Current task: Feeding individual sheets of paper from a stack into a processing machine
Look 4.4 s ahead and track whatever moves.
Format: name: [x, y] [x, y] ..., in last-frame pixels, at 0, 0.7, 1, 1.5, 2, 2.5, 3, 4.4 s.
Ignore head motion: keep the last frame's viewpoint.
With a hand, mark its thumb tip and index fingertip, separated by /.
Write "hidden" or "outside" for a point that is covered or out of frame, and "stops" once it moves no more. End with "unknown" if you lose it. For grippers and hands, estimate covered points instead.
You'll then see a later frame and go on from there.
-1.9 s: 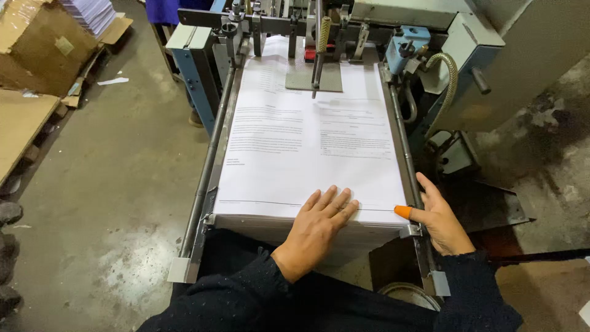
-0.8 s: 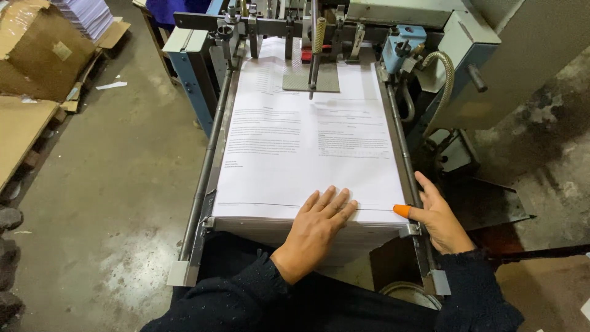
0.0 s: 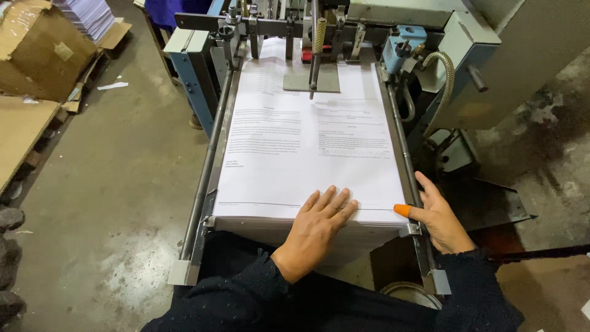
left hand: [336, 223]/[356, 203] [335, 226]/[356, 203] [337, 222]/[356, 204] [337, 224]/[353, 206] [334, 226]/[352, 205] [336, 227]/[352, 206] [335, 233]/[352, 207] [349, 219]/[348, 214]
right hand: [399, 208]/[416, 174] [399, 208]/[415, 173] [399, 207]/[415, 173] [438, 208]/[454, 172] [360, 243]/[363, 216] [360, 245]/[362, 217] [357, 248]/[360, 221] [370, 234]/[369, 218]

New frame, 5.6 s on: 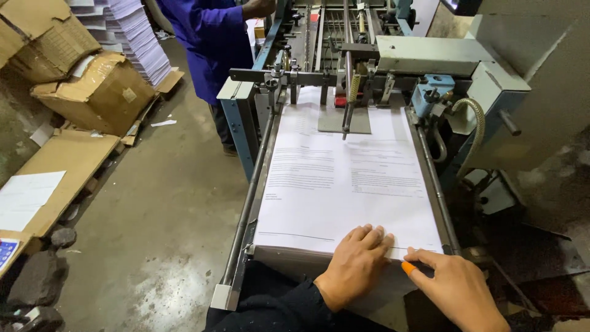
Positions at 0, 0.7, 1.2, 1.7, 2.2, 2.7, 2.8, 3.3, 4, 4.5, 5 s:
right hand: [408, 267]/[403, 260] [408, 267]/[405, 258] [408, 265]/[405, 261] [409, 265]/[404, 260] [407, 264]/[404, 260] [406, 266]/[404, 260] [406, 265]/[404, 260] [406, 265]/[404, 260] [410, 261]/[409, 255] [415, 260]/[409, 255] [419, 254]/[408, 251]

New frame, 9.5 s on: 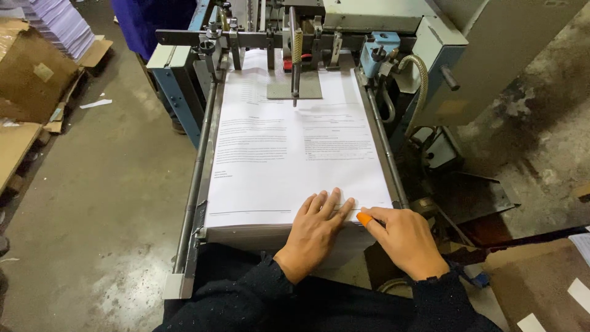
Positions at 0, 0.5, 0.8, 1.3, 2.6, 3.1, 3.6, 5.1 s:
left hand: [335, 224]/[352, 200] [338, 222]/[352, 200] [338, 223]/[352, 201] [340, 220]/[352, 200] [323, 237]/[351, 214] [325, 236]/[357, 214] [327, 237]/[348, 217] [327, 233]/[348, 212]
right hand: [361, 218]/[362, 221] [362, 217]/[360, 219] [361, 218]/[362, 221] [361, 219]/[360, 216] [382, 207]/[400, 170] stops

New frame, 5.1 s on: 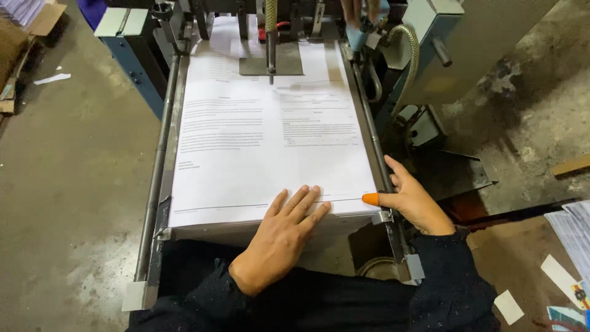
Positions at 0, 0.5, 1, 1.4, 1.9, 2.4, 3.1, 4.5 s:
left hand: [307, 227]/[329, 204] [301, 231]/[334, 206] [299, 230]/[340, 210] [300, 230]/[338, 211] [290, 232]/[337, 213] [298, 230]/[322, 210] [308, 230]/[330, 208] [317, 237]/[330, 210]
right hand: [366, 197]/[384, 157] [365, 198]/[382, 155] [359, 194]/[378, 154] [358, 193]/[371, 153] [366, 197]/[378, 154] [362, 196]/[370, 153] [359, 195]/[376, 154] [361, 195]/[367, 156]

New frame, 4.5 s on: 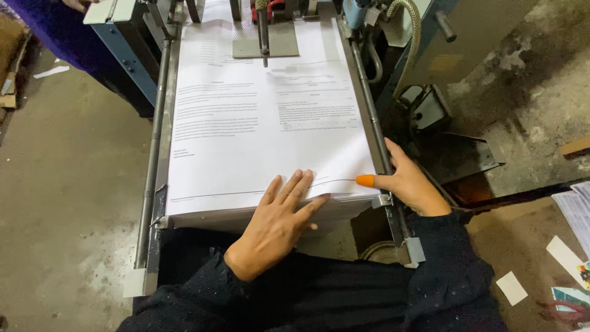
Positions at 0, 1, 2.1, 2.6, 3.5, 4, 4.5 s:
right hand: [359, 180]/[366, 140] [359, 177]/[371, 139] [351, 179]/[374, 138] [354, 183]/[379, 139] [364, 180]/[387, 139] [348, 179]/[373, 139] [348, 177]/[374, 136]

